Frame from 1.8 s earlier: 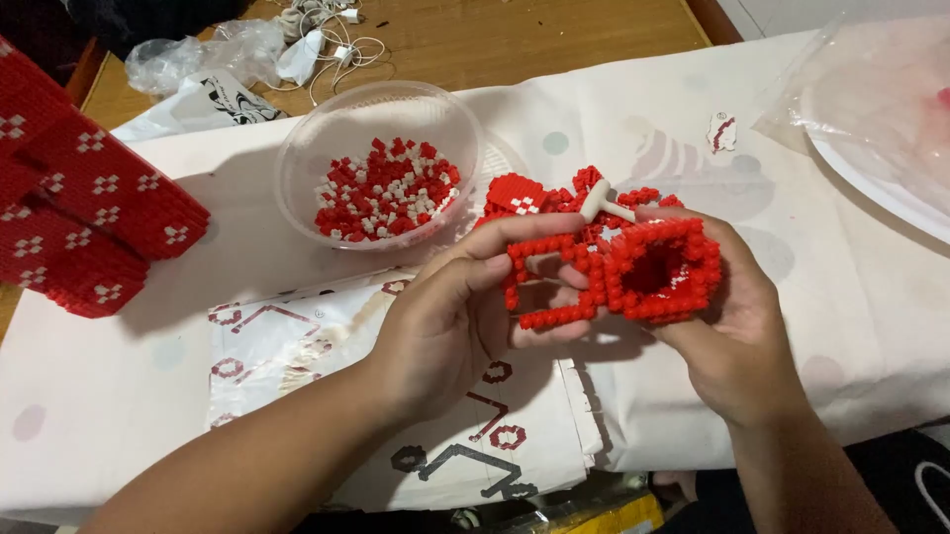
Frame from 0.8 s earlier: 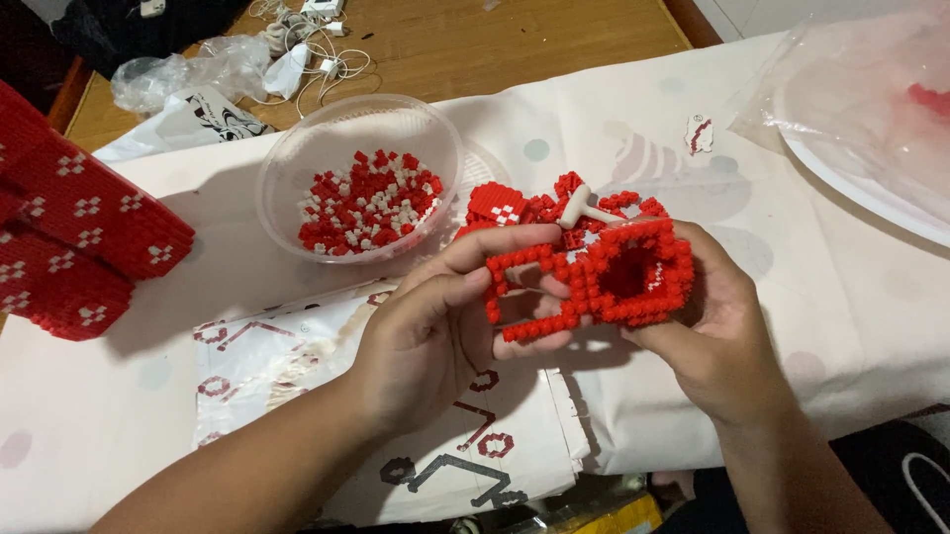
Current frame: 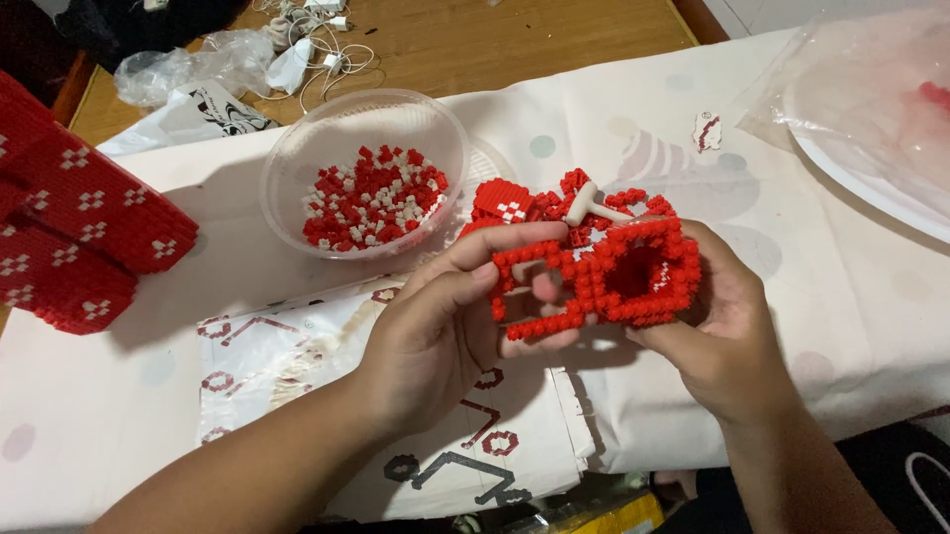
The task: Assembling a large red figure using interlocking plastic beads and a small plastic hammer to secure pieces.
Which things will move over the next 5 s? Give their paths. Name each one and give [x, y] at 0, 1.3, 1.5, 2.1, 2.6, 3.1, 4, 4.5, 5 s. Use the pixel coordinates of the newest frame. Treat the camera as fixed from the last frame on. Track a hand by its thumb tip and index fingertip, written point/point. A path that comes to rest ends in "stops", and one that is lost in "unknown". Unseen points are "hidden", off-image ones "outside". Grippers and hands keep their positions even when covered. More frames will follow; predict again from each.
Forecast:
red bead ring frame: [537, 291] [539, 291] [538, 291] [536, 279] [514, 247] [560, 272] [603, 308] [609, 298] [607, 296]
hollow red bead part with side lobes: [644, 271] [648, 272] [646, 272] [656, 268] [796, 185] [763, 196] stops
small red bead piece: hidden hidden hidden hidden [690, 283] [690, 283] [602, 335] [595, 324] [590, 324]
left hand: [499, 269]/[559, 232] [498, 268]/[566, 229] [496, 267]/[565, 227] [490, 257]/[552, 221] [464, 227]/[497, 191] [524, 286]/[528, 236] [572, 349]/[576, 303] [568, 337]/[571, 302] [563, 330]/[567, 308]
right hand: [627, 320]/[627, 235] [622, 318]/[627, 237] [620, 316]/[627, 237] [628, 320]/[642, 236] [787, 223]/[866, 151] [696, 295]/[685, 267] [606, 343]/[615, 317] [602, 341]/[616, 308] [590, 333]/[598, 310]

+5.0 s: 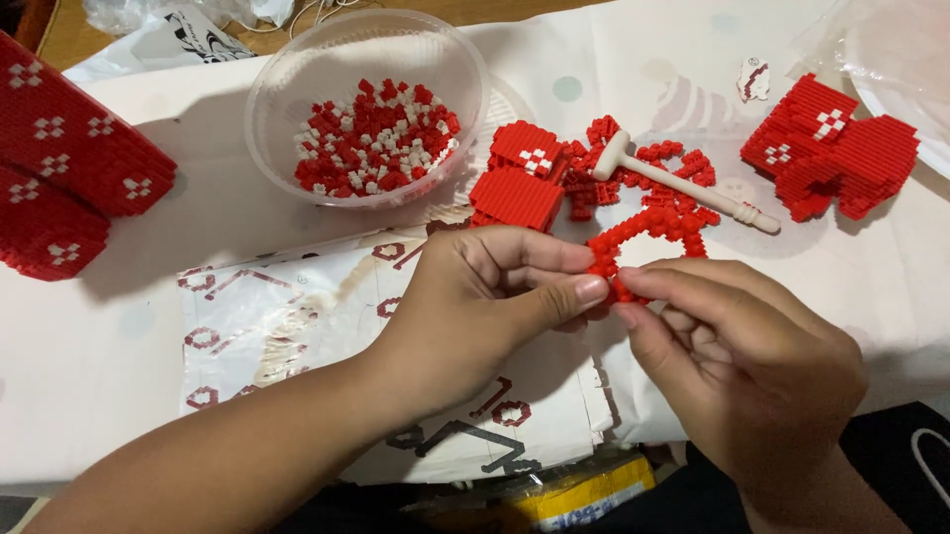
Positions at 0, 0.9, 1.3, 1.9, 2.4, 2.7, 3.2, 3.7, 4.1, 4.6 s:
red bead ring frame: [647, 258] [652, 274] [651, 275] [651, 276] [652, 279] [650, 280] [648, 283] [648, 278] [660, 270] [652, 270]
right hand: [622, 299]/[635, 274] [615, 318]/[632, 288] [614, 324]/[631, 285] [617, 319]/[635, 289] [615, 317]/[633, 291] [615, 318]/[635, 291] [608, 319]/[626, 287] [603, 327]/[627, 301] [636, 302]/[641, 278] [620, 303]/[637, 300]

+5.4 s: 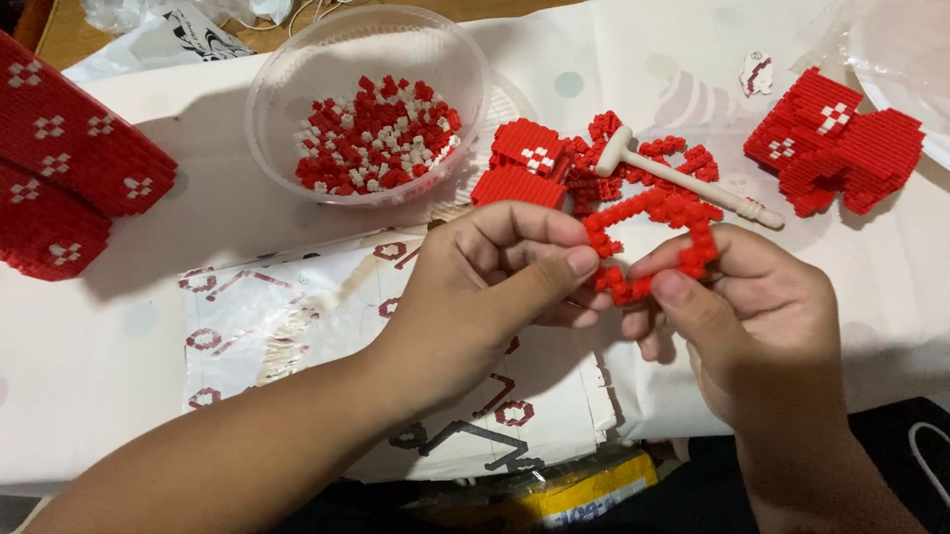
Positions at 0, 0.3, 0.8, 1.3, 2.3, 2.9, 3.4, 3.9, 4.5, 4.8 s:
red bead ring frame: [650, 243] [632, 272] [621, 263] [627, 262] [613, 278] [624, 270] [618, 267] [616, 267] [614, 270] [614, 275]
left hand: [585, 263]/[586, 244] [616, 323]/[619, 257] [616, 318]/[590, 261] [618, 327]/[599, 258] [622, 341]/[590, 281] [627, 334]/[604, 283] [623, 330]/[600, 283] [624, 325]/[595, 281] [625, 327]/[598, 282] [628, 334]/[588, 283]
right hand: [658, 276]/[648, 269] [657, 287]/[643, 299] [644, 292]/[632, 289] [654, 296]/[666, 281] [648, 310]/[657, 306] [669, 300]/[682, 299] [660, 293]/[673, 289] [658, 296]/[671, 292] [657, 300]/[670, 296] [658, 305]/[668, 307]

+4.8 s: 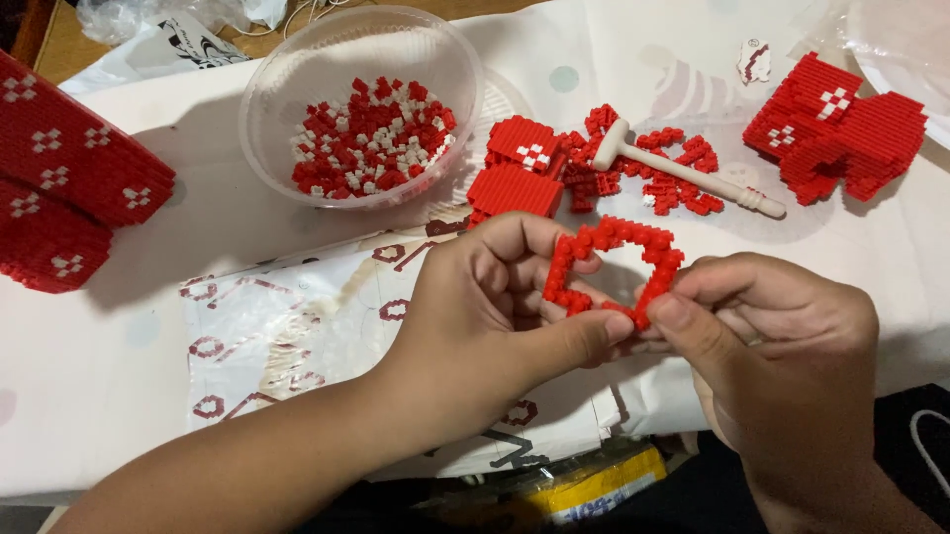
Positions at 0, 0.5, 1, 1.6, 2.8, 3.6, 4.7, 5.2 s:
red bead ring frame: [612, 271] [632, 249] [641, 257] [639, 262] [643, 290] [648, 275] [620, 339] [619, 342]
left hand: [625, 331]/[585, 281] [597, 291]/[619, 253] [596, 284]/[615, 241] [599, 290]/[620, 249] [596, 305]/[622, 244] [619, 329]/[578, 342] [635, 364]/[641, 323] [638, 362]/[647, 329]
right hand: [657, 300]/[668, 301] [679, 270]/[684, 277] [665, 314]/[659, 299] [658, 318]/[669, 313] [652, 339]/[643, 311] [689, 309]/[666, 320] [641, 340]/[649, 311] [644, 331]/[655, 316]

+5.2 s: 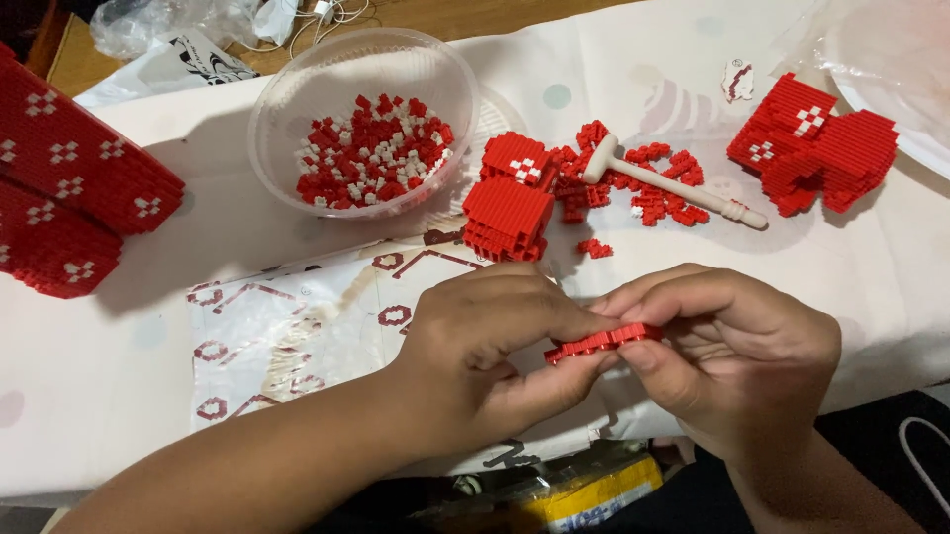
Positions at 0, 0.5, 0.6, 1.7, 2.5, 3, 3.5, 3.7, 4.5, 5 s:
red bead ring frame: [603, 343] [604, 282] [600, 272] [563, 223] [568, 227] [569, 225] [564, 234] [562, 221] [526, 191] [587, 242]
hollow red bead part with side lobes: [812, 147] [812, 147] [812, 147] [700, 211] [675, 226] [673, 221] [663, 223] [667, 219] [816, 137] [807, 141]
left hand: [618, 360]/[625, 329] [574, 278]/[587, 236] [573, 280]/[582, 205] [551, 268]/[538, 162] [550, 276]/[557, 168] [564, 282]/[555, 158] [565, 286]/[554, 156] [565, 284]/[550, 154] [508, 225]/[493, 129] [567, 289]/[560, 171]
right hand: [627, 333]/[638, 320] [803, 177]/outside [800, 178]/[931, 86] [642, 292]/[697, 175] [635, 289]/[673, 185] [632, 287]/[673, 180] [633, 274]/[669, 178] [630, 286]/[674, 178] [808, 183]/[894, 92] [757, 238]/[856, 120]

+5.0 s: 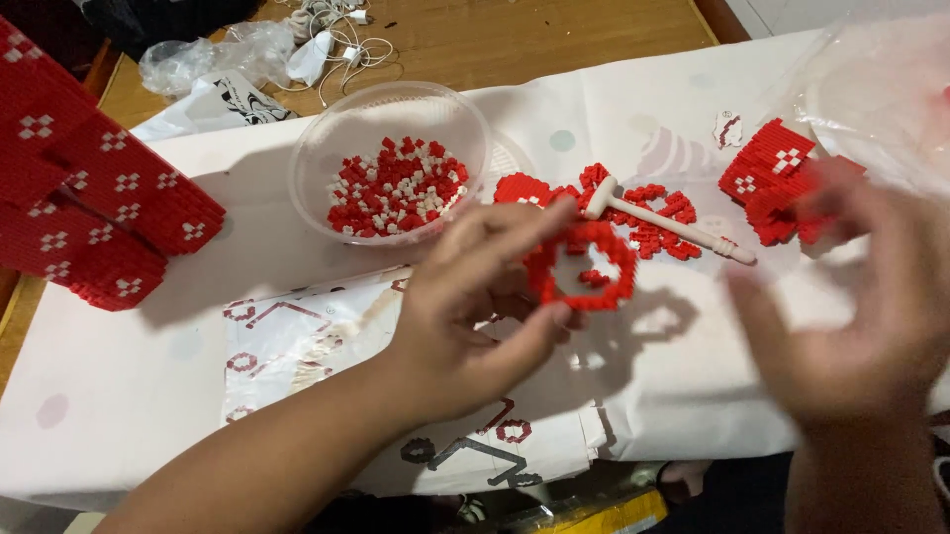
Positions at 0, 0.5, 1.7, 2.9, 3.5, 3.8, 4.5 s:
red bead ring frame: [582, 266] [633, 280] [605, 268] [553, 265] [554, 300] [565, 305] [527, 342]
red bead tube part with white flowers: [522, 200] [522, 200] [557, 268] [547, 274] [540, 284] [540, 263] [508, 274]
left hand: [566, 306]/[559, 207] [557, 273]/[538, 188] [556, 326]/[562, 197] [504, 275]/[543, 209] [519, 318]/[523, 224] [524, 324]/[524, 199] [511, 374]/[504, 238]
right hand: [735, 267]/[815, 168] [655, 270]/[660, 249] [643, 233]/[653, 217] [579, 250]/[601, 235] [582, 296]/[586, 246] [600, 309]/[606, 265] [576, 354]/[580, 283]

